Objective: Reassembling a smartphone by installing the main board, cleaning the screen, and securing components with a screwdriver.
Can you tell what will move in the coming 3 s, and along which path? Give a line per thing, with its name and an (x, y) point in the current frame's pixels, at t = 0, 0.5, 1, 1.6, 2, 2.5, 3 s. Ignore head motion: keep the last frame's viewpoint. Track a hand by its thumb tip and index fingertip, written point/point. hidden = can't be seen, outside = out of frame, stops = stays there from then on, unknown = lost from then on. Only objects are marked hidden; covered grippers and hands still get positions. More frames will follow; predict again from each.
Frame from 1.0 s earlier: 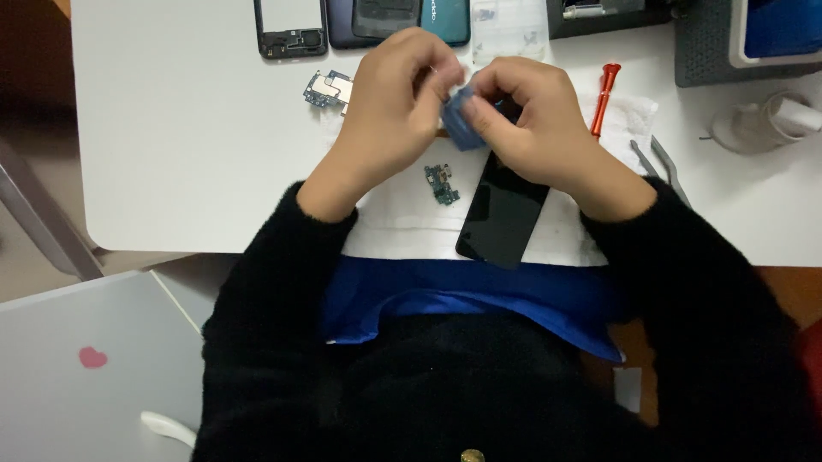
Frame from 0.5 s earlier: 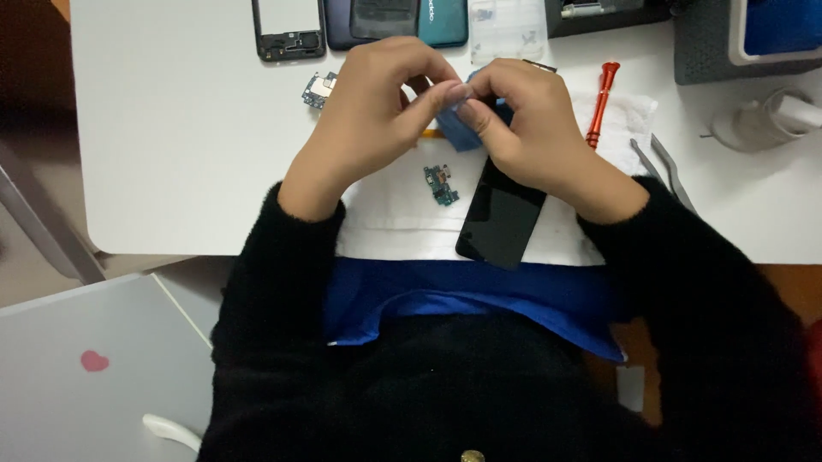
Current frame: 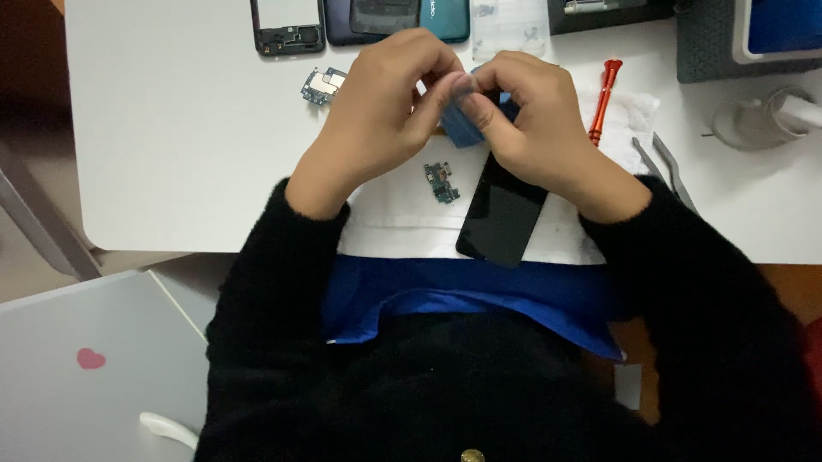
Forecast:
blue cleaning cloth: (461, 124) (458, 123) (460, 121) (486, 100) (485, 101) (535, 64) (519, 74)
orange flex ribbon cable: hidden (451, 80) (443, 66) outside (333, 112) (328, 106) (323, 101)
left hand: (463, 76)/(449, 90) (430, 37)/(431, 58) (398, 15)/(407, 36) outside (300, 78)/(304, 90) (404, 87)/(402, 84) (463, 101)/(448, 108)
right hand: (463, 94)/(474, 104) (463, 107)/(469, 112) (466, 106)/(471, 108) (494, 59)/(495, 74) (498, 53)/(498, 72) outside/(570, 14) (557, 7)/(542, 22)

